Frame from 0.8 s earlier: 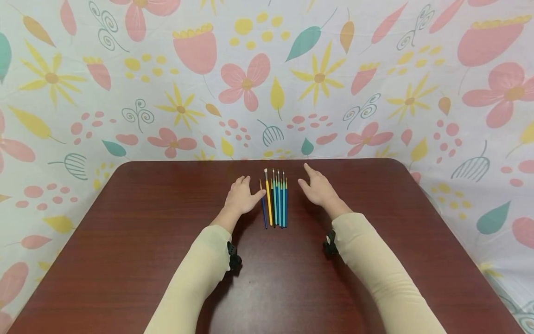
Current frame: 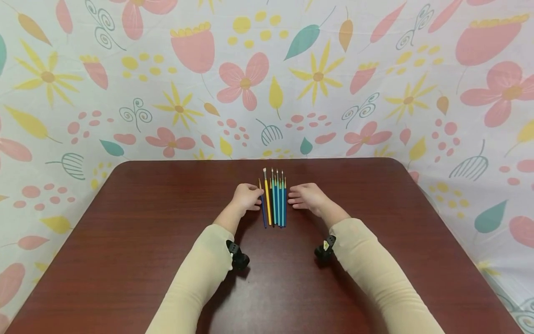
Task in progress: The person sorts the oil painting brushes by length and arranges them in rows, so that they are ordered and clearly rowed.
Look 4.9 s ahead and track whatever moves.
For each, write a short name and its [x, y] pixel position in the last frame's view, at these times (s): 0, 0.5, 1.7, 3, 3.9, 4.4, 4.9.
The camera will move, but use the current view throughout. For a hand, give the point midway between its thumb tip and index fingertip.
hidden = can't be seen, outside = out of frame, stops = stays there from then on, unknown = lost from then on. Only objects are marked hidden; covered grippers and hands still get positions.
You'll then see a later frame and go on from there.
short dark blue paintbrush: [285, 202] [284, 201] [284, 201] [286, 203] [301, 193] [309, 187] [317, 184]
left hand: [269, 188] [273, 192] [275, 196] stops
right hand: [300, 188] [297, 189] [296, 189] [292, 193] [309, 185] [318, 181] [326, 178]

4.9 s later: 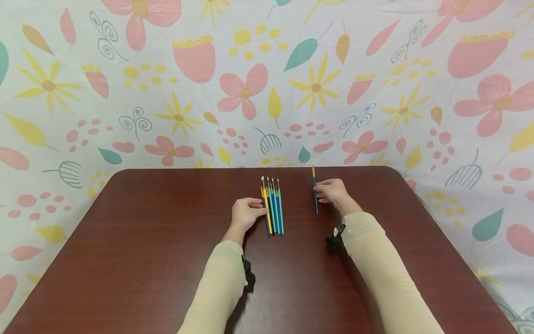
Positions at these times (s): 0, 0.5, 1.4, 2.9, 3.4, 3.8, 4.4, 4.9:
right hand: [324, 185] [327, 182] [328, 181] [323, 180] [305, 188] [297, 192] [293, 193] [286, 195]

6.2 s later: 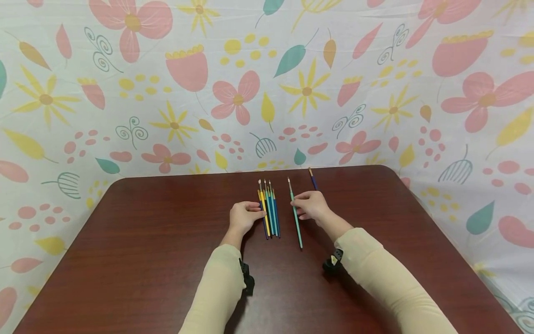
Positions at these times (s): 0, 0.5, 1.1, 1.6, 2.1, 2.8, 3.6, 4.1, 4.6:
long green paintbrush: [295, 213] [311, 223] [329, 237] [334, 243] stops
right hand: [302, 200] [318, 210] [335, 224] [339, 230] [338, 232] [341, 232] [339, 228] [330, 214] [310, 207]

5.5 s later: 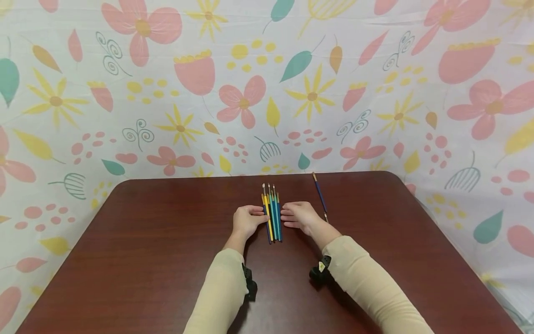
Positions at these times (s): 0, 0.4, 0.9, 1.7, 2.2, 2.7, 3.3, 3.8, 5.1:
short blue paintbrush: [279, 216] [278, 217] [278, 216] [286, 211] [299, 201] [313, 193] [323, 190] stops
right hand: [293, 205] [287, 208] [284, 210] [293, 206] [308, 196] [322, 186] [332, 184] [334, 184] [331, 189]

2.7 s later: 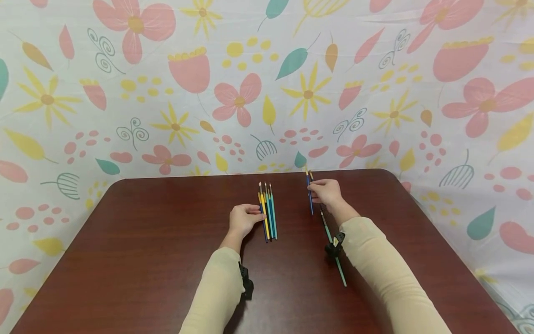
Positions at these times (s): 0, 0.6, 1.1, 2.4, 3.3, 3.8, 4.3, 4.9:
short blue paintbrush: [310, 191] [319, 189] stops
right hand: [318, 184] [329, 182] [330, 182] [327, 187] [325, 184] [311, 188] [297, 194] [286, 198]

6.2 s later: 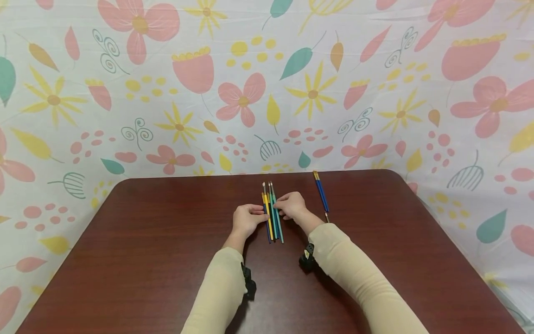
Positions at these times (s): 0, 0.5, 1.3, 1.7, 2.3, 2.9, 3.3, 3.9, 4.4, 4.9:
long green paintbrush: [278, 212] [279, 211] [297, 210] [306, 212] [323, 218] [336, 228] [340, 237] [343, 247] stops
right hand: [283, 203] [286, 200] [304, 198] [313, 201] [329, 207] [341, 217] [344, 225] [347, 236] [348, 239] [348, 240]

